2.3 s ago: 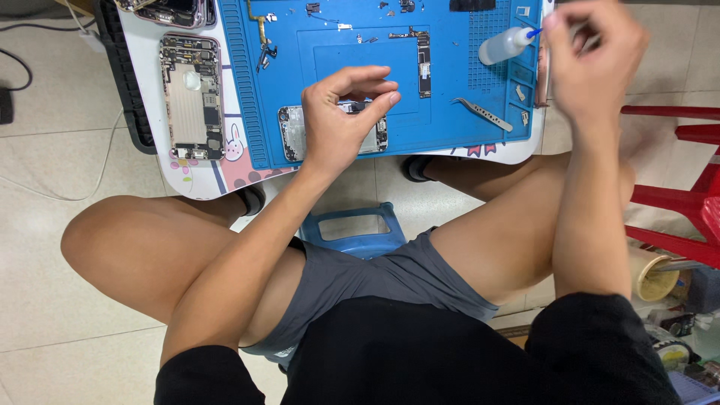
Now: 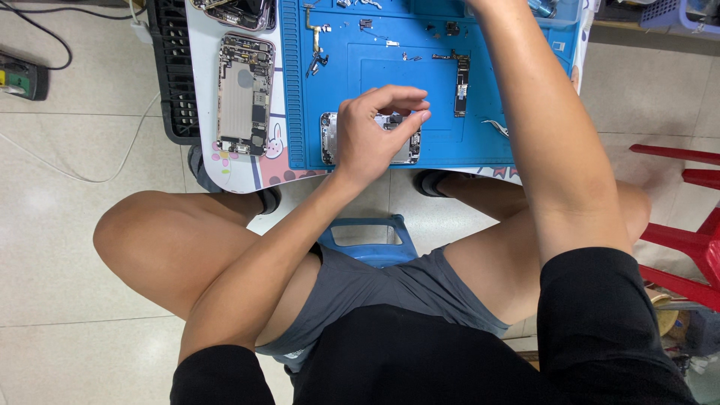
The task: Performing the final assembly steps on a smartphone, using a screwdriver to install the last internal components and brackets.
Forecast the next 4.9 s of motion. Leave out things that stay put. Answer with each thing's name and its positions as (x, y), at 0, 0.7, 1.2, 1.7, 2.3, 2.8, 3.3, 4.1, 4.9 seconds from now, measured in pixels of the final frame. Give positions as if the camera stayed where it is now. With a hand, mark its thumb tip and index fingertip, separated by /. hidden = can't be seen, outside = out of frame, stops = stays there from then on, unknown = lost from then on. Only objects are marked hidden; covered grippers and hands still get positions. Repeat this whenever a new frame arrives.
curved metal tweezers: (497, 126) (522, 142) (543, 129) (514, 132) (539, 111) (518, 121) (513, 121) (475, 134) (448, 134)
left hand: (428, 115)/(429, 95) (433, 121)/(436, 102) (440, 116)/(440, 99) (452, 126)/(452, 107) (450, 124)/(452, 109) (442, 130)/(451, 120) (449, 134)/(444, 124) (392, 137)/(406, 112) (397, 127)/(402, 114)

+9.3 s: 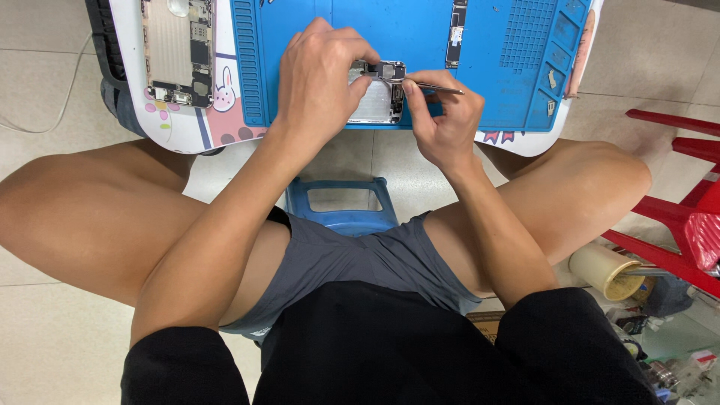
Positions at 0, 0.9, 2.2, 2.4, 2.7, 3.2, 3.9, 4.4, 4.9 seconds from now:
curved metal tweezers: (422, 85) (422, 86) (418, 88) (417, 95) (411, 113) (429, 85) (426, 85) (430, 88) (442, 80)
left hand: (371, 76)/(374, 60) (370, 77)/(373, 59) (370, 75)/(374, 59) (369, 76)/(373, 60) (369, 76)/(373, 60) (369, 75)/(373, 61) (372, 81)/(373, 60) (386, 73)/(380, 61) (391, 63)/(383, 59)
right hand: (409, 82)/(406, 80) (409, 84)/(406, 78) (406, 85)/(406, 82) (407, 91)/(405, 84) (399, 102)/(400, 99) (417, 79)/(414, 77) (415, 81)/(412, 81) (415, 83)/(415, 79) (427, 74)/(425, 72)

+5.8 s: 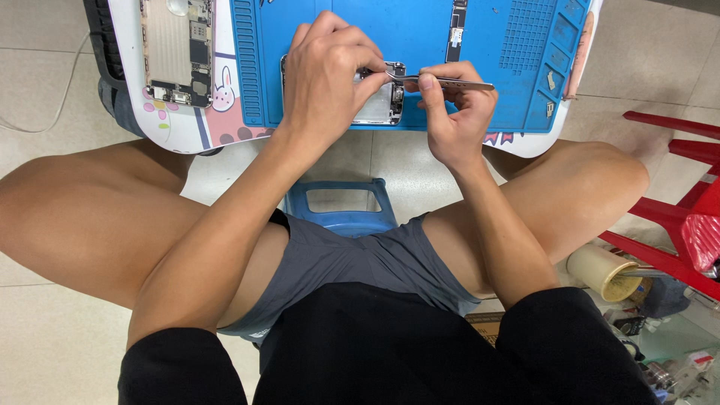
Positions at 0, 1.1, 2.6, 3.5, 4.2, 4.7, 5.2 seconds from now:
curved metal tweezers: (441, 82) (424, 93) (424, 92) (425, 93) (422, 96) (435, 85) (439, 81)
left hand: (391, 75)/(381, 70) (373, 77)/(377, 64) (356, 98)/(365, 84) (352, 108)/(377, 79) (353, 103)/(376, 79) (353, 102)/(377, 78) (366, 98)/(371, 86)
right hand: (426, 76)/(422, 76) (413, 88)/(410, 79) (412, 89)/(409, 84) (410, 90)/(408, 84) (407, 91)/(407, 89) (424, 80)/(420, 76) (426, 76)/(424, 72)

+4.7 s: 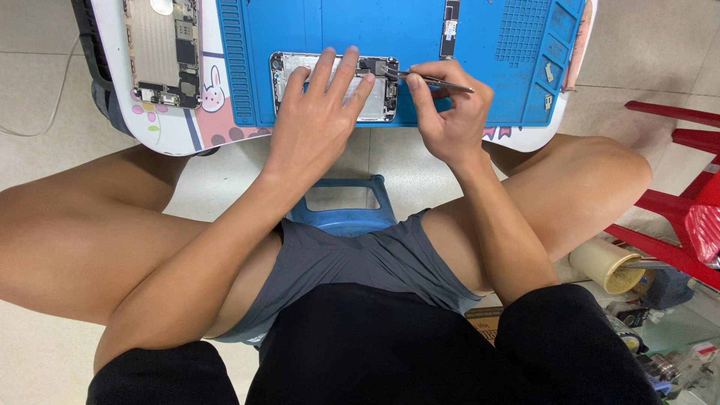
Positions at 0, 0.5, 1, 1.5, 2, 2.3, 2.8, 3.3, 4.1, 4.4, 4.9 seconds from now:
curved metal tweezers: (428, 80) (431, 75) (416, 85) (413, 84) (415, 84) stops
left hand: (345, 99)/(369, 74) (358, 95)/(362, 83) (350, 92)/(366, 79) (348, 91)/(364, 78) (349, 94)/(366, 78) (349, 94)/(365, 78) (350, 93)/(366, 79) (352, 93)/(365, 80) (359, 103)/(355, 75) stops
right hand: (416, 75)/(412, 71) (418, 71)/(416, 67) (399, 81)/(398, 83) (400, 80)/(398, 82) (403, 79)/(399, 81) (401, 80)/(399, 81) (402, 79)/(400, 80) (401, 80)/(399, 81) (402, 80)/(399, 81) (401, 81)/(397, 82) (407, 78)/(404, 77)

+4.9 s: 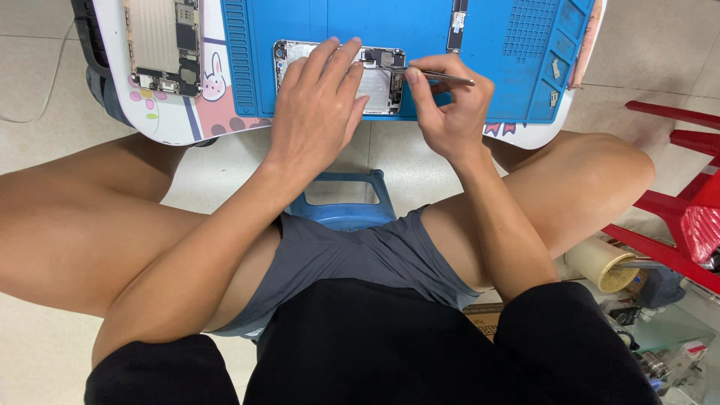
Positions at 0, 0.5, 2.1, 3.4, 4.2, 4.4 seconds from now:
curved metal tweezers: (426, 74) (530, 61) (500, 66) stops
gray precision screwdriver: hidden hidden hidden outside (421, 21) (412, 27)
left hand: (365, 97)/(357, 65) (362, 92)/(358, 69) (372, 70)/(368, 62) (372, 67)/(374, 52) (372, 69)/(373, 51) (367, 76)/(372, 49)
right hand: (414, 69)/(411, 69) (528, 53)/(524, 43) outside outside/(488, 4) (411, 36)/outside (398, 46)/outside

